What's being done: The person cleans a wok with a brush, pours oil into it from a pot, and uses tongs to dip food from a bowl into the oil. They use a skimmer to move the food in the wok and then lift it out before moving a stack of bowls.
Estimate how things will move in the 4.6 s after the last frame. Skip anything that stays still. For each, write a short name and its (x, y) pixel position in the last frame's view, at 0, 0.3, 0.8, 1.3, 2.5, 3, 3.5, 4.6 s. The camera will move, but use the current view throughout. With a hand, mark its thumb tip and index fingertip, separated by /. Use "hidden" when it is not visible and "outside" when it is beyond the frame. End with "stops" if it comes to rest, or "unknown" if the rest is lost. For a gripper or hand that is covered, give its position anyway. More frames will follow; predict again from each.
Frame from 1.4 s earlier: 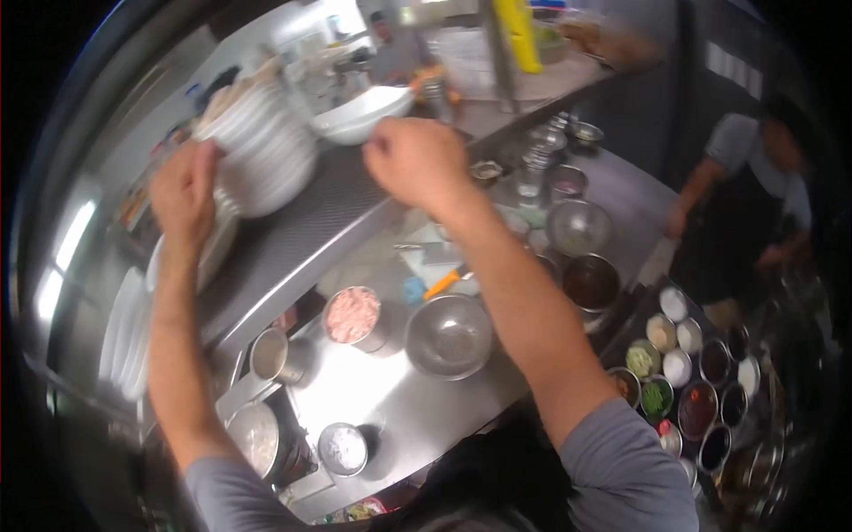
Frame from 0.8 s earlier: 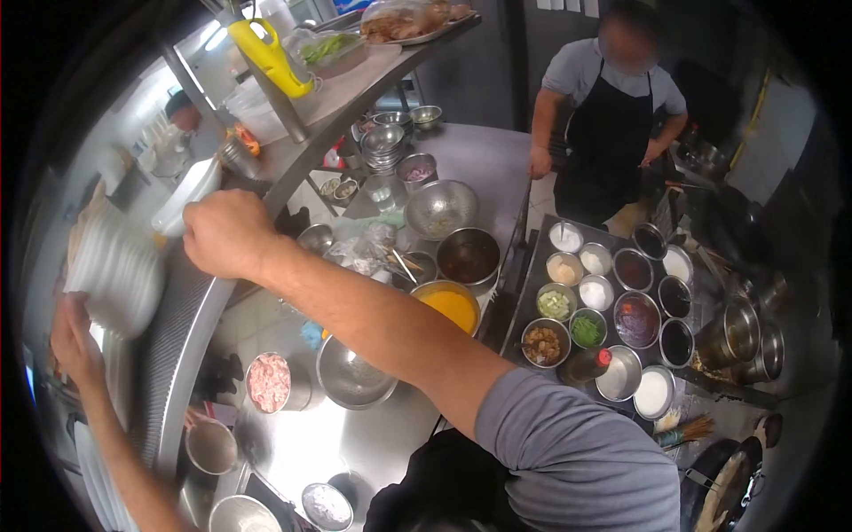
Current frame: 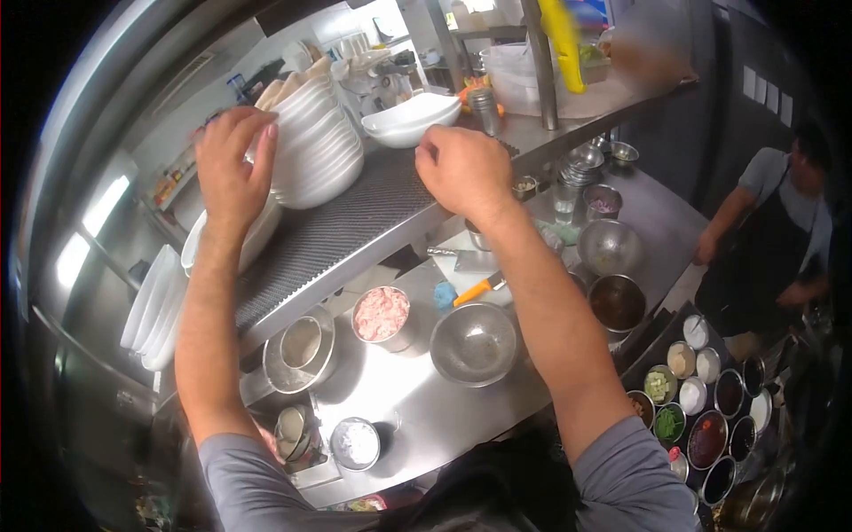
left hand: (272, 125)/(272, 113) (269, 255)/(277, 239) (512, 392)/(517, 418) outside unknown
right hand: (428, 147)/(436, 150) (427, 146)/(435, 152) (548, 471)/(549, 464) outside (448, 530)/(448, 529) (447, 530)/(447, 527) outside (445, 530)/(445, 528)

